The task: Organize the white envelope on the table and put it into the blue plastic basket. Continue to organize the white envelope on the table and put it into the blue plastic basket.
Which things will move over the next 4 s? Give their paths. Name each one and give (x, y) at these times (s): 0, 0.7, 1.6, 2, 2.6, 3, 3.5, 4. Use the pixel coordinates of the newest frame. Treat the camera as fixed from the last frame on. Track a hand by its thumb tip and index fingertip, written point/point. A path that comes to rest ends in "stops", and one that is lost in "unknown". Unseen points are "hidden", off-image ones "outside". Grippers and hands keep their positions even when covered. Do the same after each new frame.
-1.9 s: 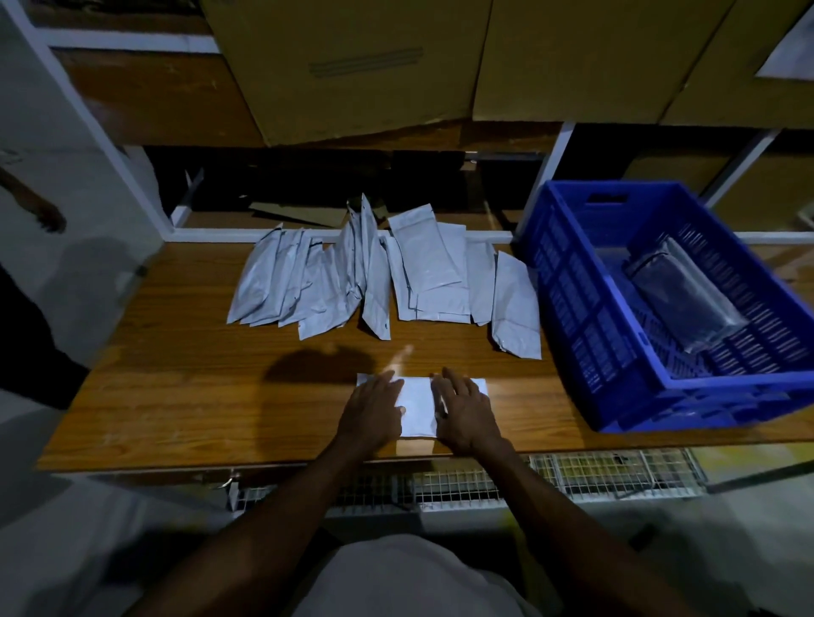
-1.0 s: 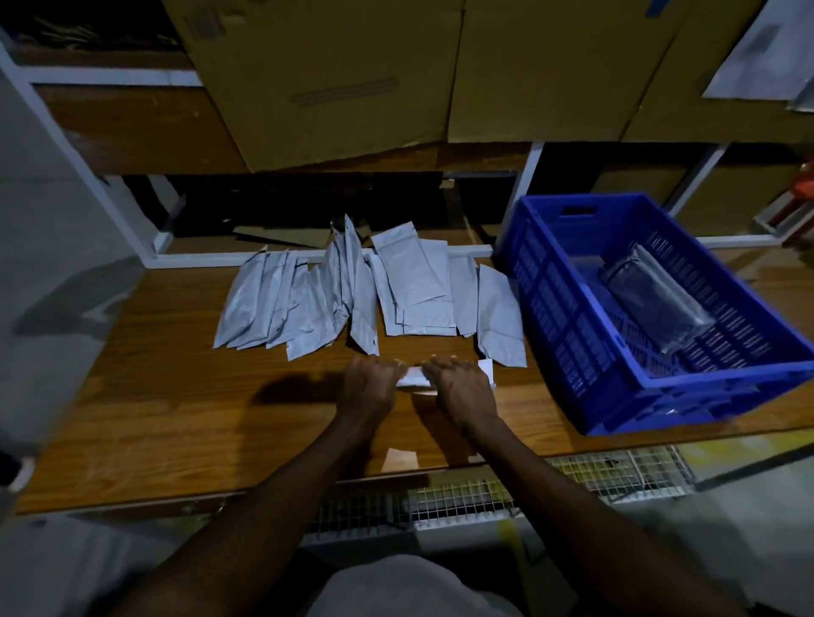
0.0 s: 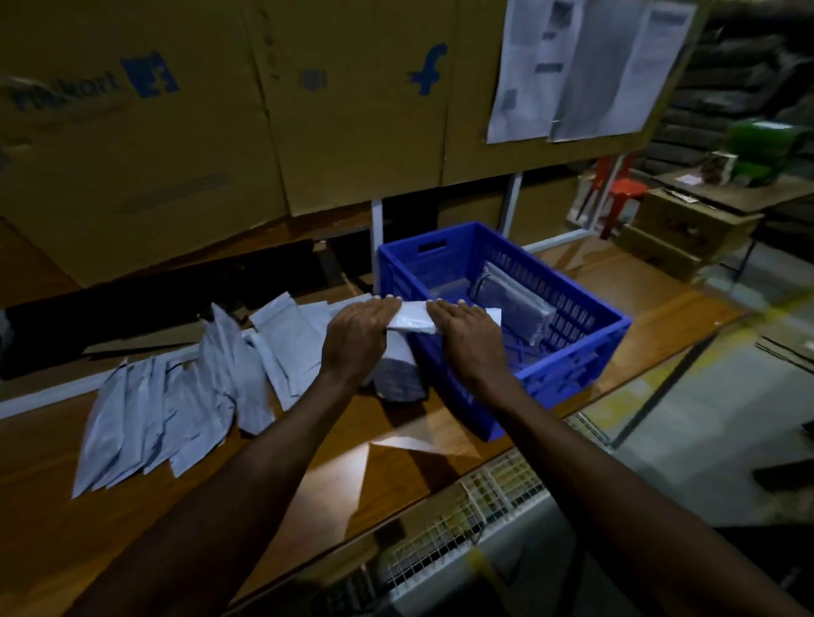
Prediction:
white envelope: (420, 317) (499, 304) (498, 305) (498, 307) (500, 307) (498, 296) (505, 308) (505, 308)
left hand: (383, 334)/(394, 304) (478, 291)/(490, 292) (486, 283)/(481, 283) (488, 277)/(487, 281) (482, 274)/(490, 262) (492, 270)/(489, 250) (415, 363)/(400, 349) (333, 420)/(313, 406)
right hand: (445, 342)/(437, 310) (535, 317)/(525, 311) (527, 309)/(529, 304) (532, 309)/(532, 304) (532, 309)/(534, 291) (513, 296)/(521, 276) (442, 337)/(441, 320) (363, 401)/(365, 391)

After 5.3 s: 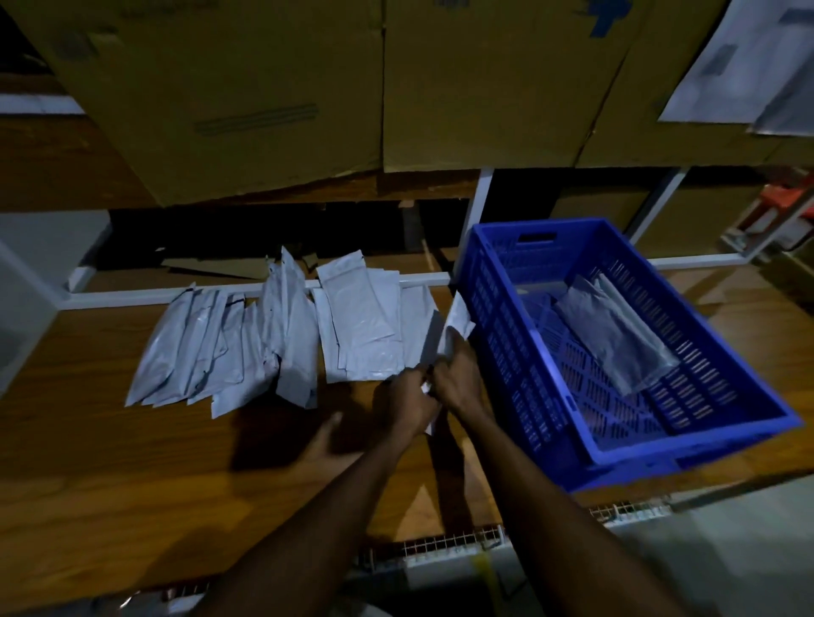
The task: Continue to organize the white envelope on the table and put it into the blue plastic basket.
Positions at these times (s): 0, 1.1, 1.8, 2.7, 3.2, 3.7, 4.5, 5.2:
white envelope: (450, 341) (362, 479) (358, 480) (359, 479) (360, 481) (356, 498) stops
left hand: (438, 388)/(436, 379) (329, 544)/(334, 496) (350, 498)/(337, 465) (352, 495)/(336, 453) (348, 490)/(337, 452) (322, 494)/(328, 457) (341, 520)/(333, 496) (345, 507)/(334, 464)
right hand: (441, 355)/(447, 328) (381, 518)/(377, 493) (364, 492)/(371, 448) (364, 488)/(374, 446) (369, 485)/(371, 447) (386, 482)/(377, 454) (373, 515)/(375, 485) (360, 507)/(372, 459)

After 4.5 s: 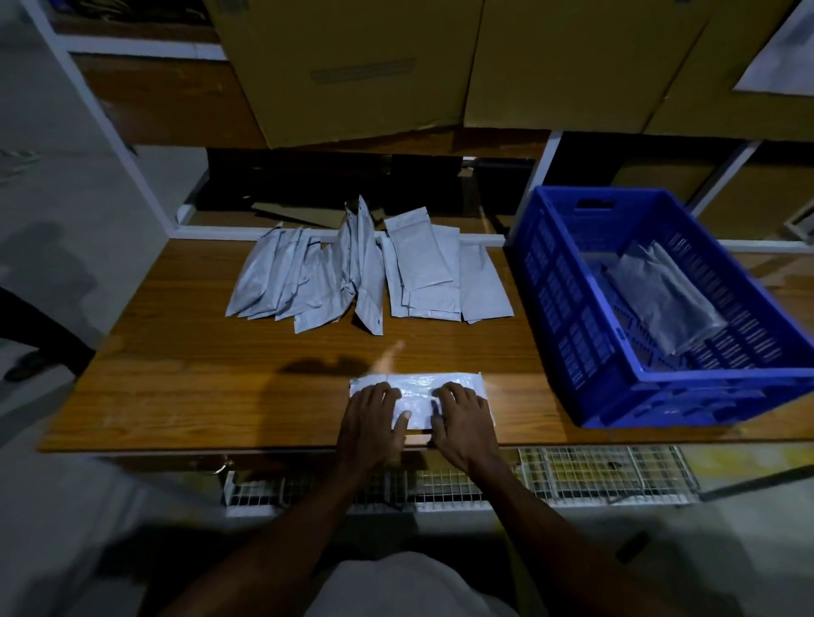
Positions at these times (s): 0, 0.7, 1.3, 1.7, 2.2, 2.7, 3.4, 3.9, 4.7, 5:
white envelope: (418, 399) (419, 400) (420, 400) (420, 400) (417, 402) (417, 376) (486, 310) (645, 271) (652, 285) (654, 286)
left hand: (406, 417)/(399, 399) (409, 408)/(399, 377) (410, 409)/(399, 375) (411, 407)/(399, 376) (396, 410)/(400, 362) (387, 388)/(400, 355) (451, 319)/(470, 285) (598, 271)/(631, 245) (648, 260)/(639, 265) (657, 256)/(646, 264)
right hand: (436, 413)/(435, 395) (425, 405)/(433, 376) (422, 405)/(433, 377) (424, 405)/(433, 377) (432, 409)/(428, 372) (429, 398)/(431, 362) (508, 340)/(514, 296) (665, 316)/(673, 276) (675, 311)/(681, 308) (676, 309)/(683, 307)

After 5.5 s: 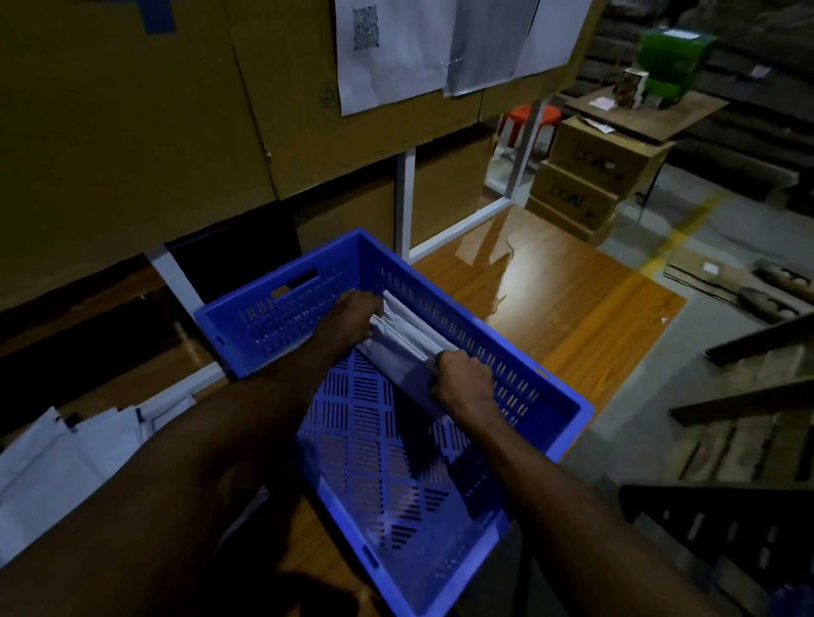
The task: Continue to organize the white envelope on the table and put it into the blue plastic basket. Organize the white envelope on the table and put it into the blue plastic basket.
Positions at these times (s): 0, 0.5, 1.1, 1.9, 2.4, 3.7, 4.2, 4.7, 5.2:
white envelope: (404, 363) (408, 368) (402, 387) stops
left hand: (382, 314)/(378, 316) (371, 336)/(373, 296) (351, 450)/(329, 403) outside outside outside outside outside outside
right hand: (443, 382)/(445, 371) (450, 374)/(450, 365) (398, 465)/(413, 412) outside outside outside outside outside outside

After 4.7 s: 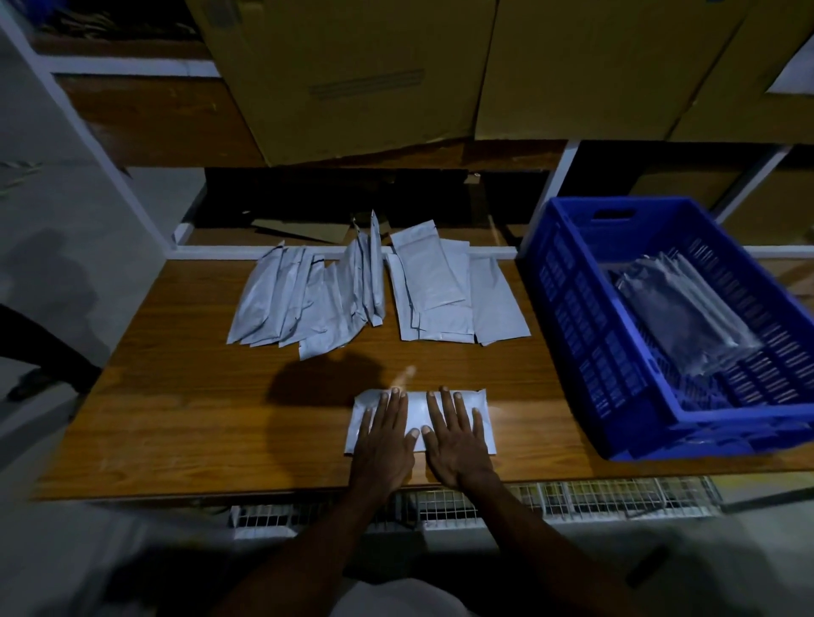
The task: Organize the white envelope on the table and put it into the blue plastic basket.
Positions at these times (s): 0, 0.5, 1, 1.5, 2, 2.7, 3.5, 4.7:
white envelope: (420, 421) (420, 421) (415, 423) (420, 374) (415, 425) (418, 428) (415, 429) (417, 418)
left hand: (413, 429)/(399, 395) (415, 428)/(399, 392) (385, 425)/(395, 382) (383, 388)/(393, 379) (403, 456)/(395, 432) (409, 442)/(398, 409) (400, 434)/(396, 394) (397, 419)/(402, 409)
right hand: (428, 426)/(434, 392) (425, 426)/(434, 392) (439, 431)/(434, 390) (440, 403)/(442, 382) (432, 442)/(432, 425) (425, 439)/(432, 405) (429, 436)/(432, 399) (434, 412)/(431, 397)

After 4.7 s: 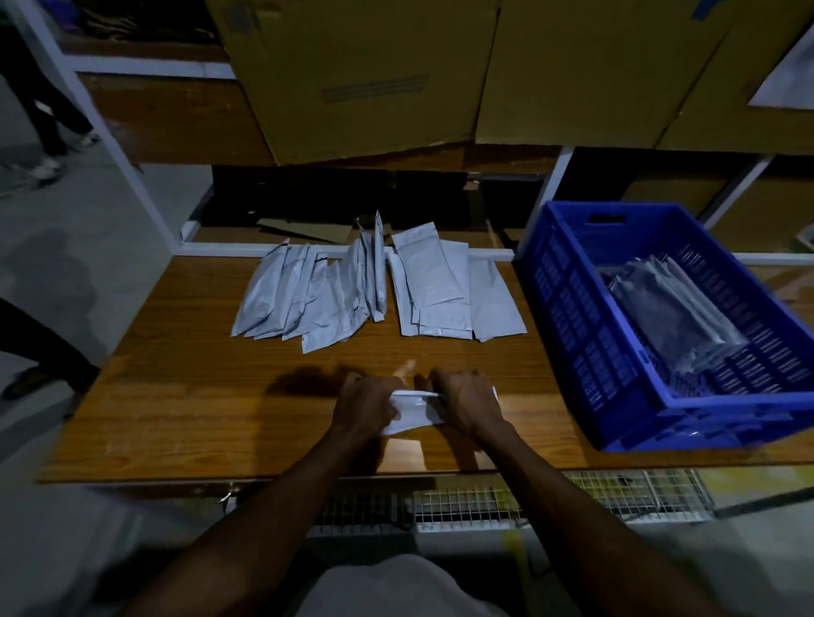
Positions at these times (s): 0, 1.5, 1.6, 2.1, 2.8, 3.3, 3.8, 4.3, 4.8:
white envelope: (417, 408) (614, 288) (634, 290) (648, 310) (635, 322) (639, 321) (637, 322) (650, 309) (649, 320)
left hand: (397, 408)/(402, 398) (588, 289)/(627, 264) (613, 286)/(649, 268) (637, 278)/(648, 285) (639, 271)/(642, 273) (646, 264)/(653, 268) (642, 270)/(655, 263) (682, 272)/(672, 244) (525, 347)/(506, 325)
right hand: (434, 401)/(431, 387) (679, 327)/(678, 290) (709, 325)/(701, 299) (709, 336)/(711, 332) (699, 326)/(701, 322) (700, 331)/(703, 325) (711, 325)/(713, 319) (696, 311)/(719, 291) (570, 341)/(573, 314)

